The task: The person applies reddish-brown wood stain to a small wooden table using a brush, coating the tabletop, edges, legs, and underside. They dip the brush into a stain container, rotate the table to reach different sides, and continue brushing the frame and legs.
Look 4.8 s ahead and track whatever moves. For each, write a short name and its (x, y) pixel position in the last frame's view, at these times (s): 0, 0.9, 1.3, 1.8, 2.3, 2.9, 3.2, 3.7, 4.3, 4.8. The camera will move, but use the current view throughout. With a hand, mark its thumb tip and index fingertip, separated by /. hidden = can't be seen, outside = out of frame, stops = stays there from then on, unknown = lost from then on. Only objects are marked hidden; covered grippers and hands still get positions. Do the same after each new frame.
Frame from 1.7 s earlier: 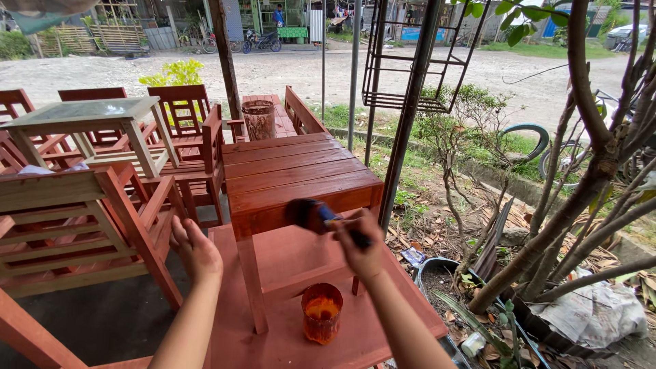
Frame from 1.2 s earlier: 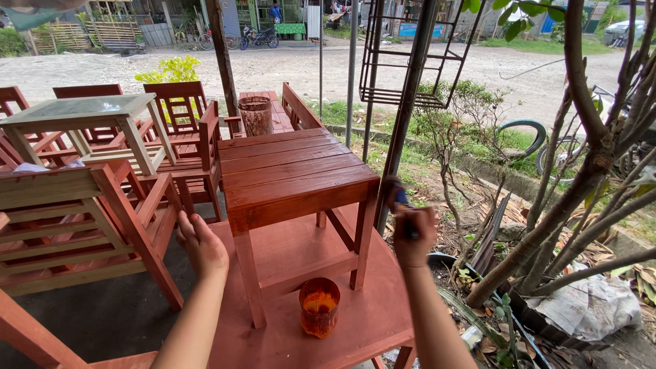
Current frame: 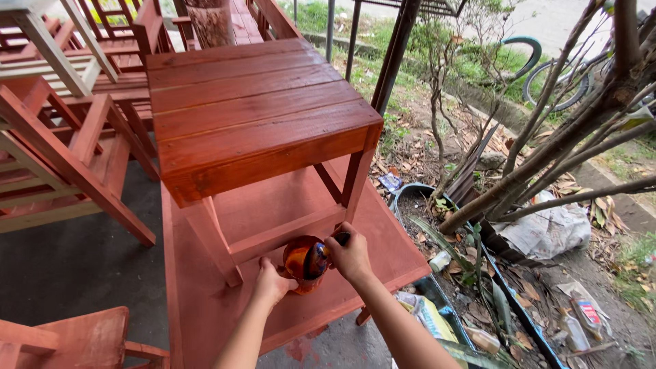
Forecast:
paintbrush with blue, yellow and black handle: (324, 252) (347, 275) (330, 270) (335, 250) (341, 242) (372, 196) (399, 146) (366, 91) (375, 139) (362, 111)
small reddish-brown slatted wooden table: (262, 154) (262, 154) (262, 154) (262, 154) (262, 154) (269, 153) (259, 125) (239, 92) (226, 72) (225, 73)
small orange plastic stain container: (304, 265) (338, 283) (313, 276) (306, 270) (311, 263) stops
left hand: (302, 283)/(272, 258) (331, 302)/(330, 263) (317, 301)/(300, 263) (312, 293)/(293, 250) (261, 246)/(251, 233) (219, 217)/(206, 219) (197, 176)/(187, 183) (188, 132)/(176, 147) (184, 99)/(177, 119) (182, 102)/(175, 122)
right hand: (328, 238)/(334, 242) (346, 265)/(354, 263) (333, 260)/(339, 264) (347, 242)/(347, 241) (364, 228)/(363, 231) (409, 196)/(399, 198) (446, 157)/(427, 159) (378, 96)/(383, 101) (392, 144)/(397, 149) (374, 113)/(379, 119)

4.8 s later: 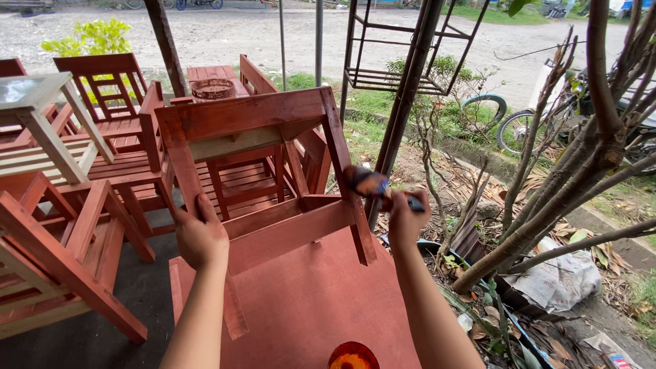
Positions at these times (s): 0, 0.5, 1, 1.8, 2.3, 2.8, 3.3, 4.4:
paintbrush with blue, yellow and black handle: (383, 191) (396, 207) (389, 231) (384, 253) (367, 228) (333, 235) (335, 256) (337, 246)
small reddish-brown slatted wooden table: (261, 174) (259, 171) (258, 167) (254, 164) stops
left hand: (205, 196)/(194, 214) (201, 188)/(189, 207) (201, 183)/(190, 203) (202, 180)/(186, 198) (205, 187)/(185, 201) (208, 188)/(184, 197) (214, 188)/(194, 200) (215, 189)/(195, 199)
right hand: (396, 193)/(401, 198) (416, 206)/(422, 211) (404, 232)/(406, 238) (390, 278)/(388, 277) (376, 251)/(371, 253) (323, 277)/(324, 272) (323, 294)/(322, 294) (332, 284)/(326, 288)

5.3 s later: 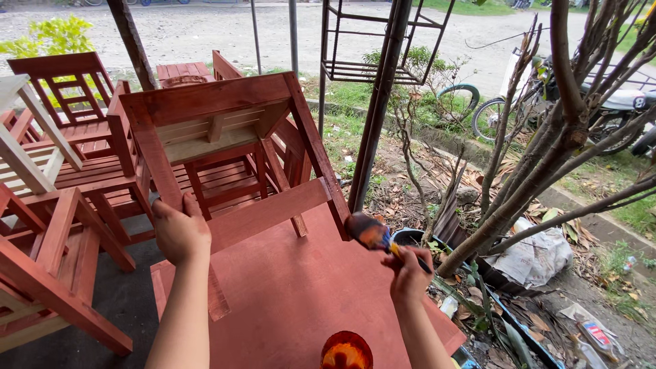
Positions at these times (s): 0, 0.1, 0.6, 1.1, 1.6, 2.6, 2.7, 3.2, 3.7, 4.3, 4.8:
paintbrush with blue, yellow and black handle: (387, 244) (393, 256) (392, 260) (352, 107) (359, 193) (251, 292) (267, 313) (250, 304) (240, 299) (249, 252) (367, 205)
small reddish-brown slatted wooden table: (229, 159) (229, 160) (233, 163) (243, 178) (236, 175) (246, 163) (245, 164) (245, 161) (247, 164) (250, 171) (248, 171)
left hand: (188, 195)/(166, 206) (187, 196)/(165, 206) (189, 200)/(164, 210) (186, 230)/(171, 235) (177, 215)/(164, 222) (185, 193)/(184, 200) (186, 194)/(186, 201) (192, 191)/(190, 198) (187, 193)/(188, 199) (192, 203)/(192, 212) (191, 210)/(193, 211)
right hand: (403, 248)/(406, 250) (414, 258)/(416, 261) (414, 255)/(416, 257) (373, 109)/(380, 113) (376, 194)/(383, 199) (264, 295)/(267, 306) (281, 313)/(287, 323) (261, 308)/(265, 315) (249, 305)/(254, 316) (264, 251)/(269, 251) (370, 213)/(373, 215)

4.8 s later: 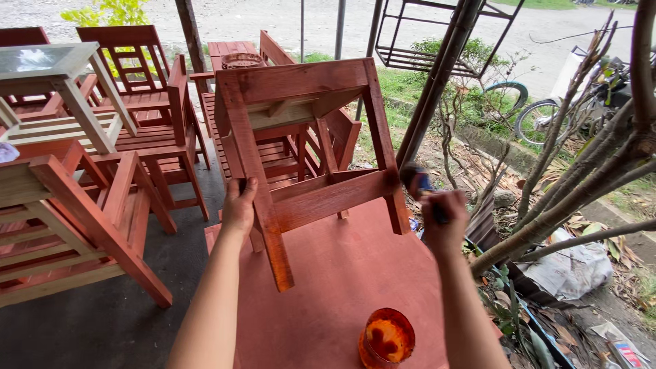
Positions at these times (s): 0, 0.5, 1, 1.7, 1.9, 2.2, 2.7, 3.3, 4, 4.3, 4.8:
paintbrush with blue, yellow and black handle: (424, 191) (314, 234) (368, 206) (427, 204) (351, 238) (348, 237) (367, 229) (433, 212) (324, 241) (442, 203) (283, 283)
left hand: (253, 178)/(253, 180) (248, 181)/(248, 187) (243, 184)/(244, 192) (245, 168)/(252, 195) (238, 176)/(248, 206) (231, 173)/(241, 200) (241, 177)/(243, 188) (242, 178)/(240, 184) stops
right hand: (426, 199)/(430, 201) (326, 244)/(328, 247) (362, 224)/(362, 221) (430, 211)/(435, 210) (344, 257)/(342, 254) (359, 251)/(358, 251) (359, 249)/(357, 247) (438, 215)/(441, 218) (336, 248)/(338, 253) (449, 205)/(453, 206) (283, 318)/(284, 319)

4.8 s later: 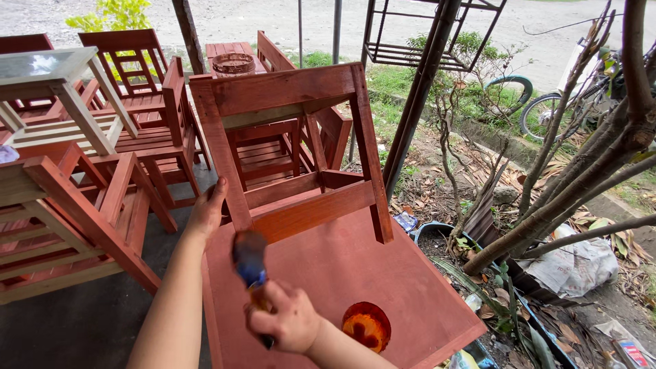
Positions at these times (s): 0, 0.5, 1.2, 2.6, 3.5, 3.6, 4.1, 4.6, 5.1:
paintbrush with blue, yellow and black handle: (255, 279) (273, 268) (260, 278) (271, 160) (257, 171) (241, 160) (279, 264) (253, 214) (298, 306)
small reddish-brown slatted wooden table: (287, 153) (291, 152) (288, 141) (300, 170) (296, 169) (294, 171) (295, 166) (295, 164) (284, 140)
left hand: (223, 179)/(224, 183) (227, 179)/(228, 183) (229, 157)/(234, 184) (199, 156)/(245, 177) (160, 142)/(232, 141) (158, 144)/(234, 140) (156, 139)/(223, 141) (162, 143)/(223, 147) (182, 152)/(223, 160)
right hand: (255, 313)/(255, 314) (270, 309)/(267, 309) (267, 320)/(268, 320) (275, 169)/(294, 173) (262, 181)/(281, 197) (240, 165)/(260, 178) (278, 259)/(293, 280) (251, 218)/(270, 233) (298, 310)/(309, 314)

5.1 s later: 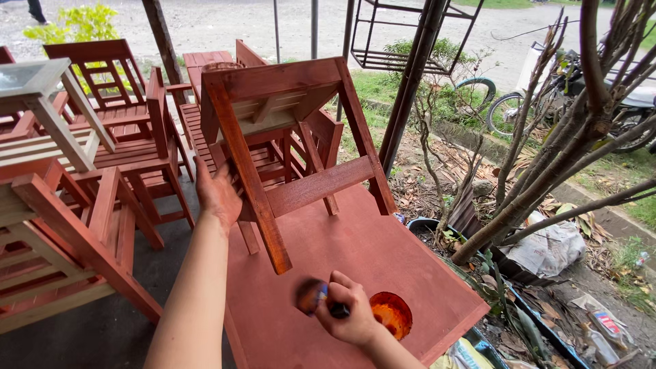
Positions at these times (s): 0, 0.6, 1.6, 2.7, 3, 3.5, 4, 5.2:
paintbrush with blue, yellow and black handle: (322, 298) (398, 226) (345, 276) (364, 263) (415, 248) (346, 264) (379, 255) (409, 251)
small reddish-brown slatted wooden table: (289, 144) (306, 176) (335, 207) (339, 197) (339, 192) (344, 189) (340, 190) (337, 189)
left hand: (194, 158)/(227, 166) (251, 210)/(252, 194) (276, 296)/(279, 276) (274, 273)/(270, 251) (287, 266)/(282, 249) (273, 269)/(270, 258) (271, 269)/(276, 258) (295, 290)/(277, 277)
right hand: (322, 302)/(334, 305) (431, 219)/(430, 217) (362, 254)/(359, 258) (371, 245)/(376, 246) (416, 238)/(422, 238) (349, 253)/(357, 255) (372, 267)/(369, 257) (410, 243)/(414, 246)

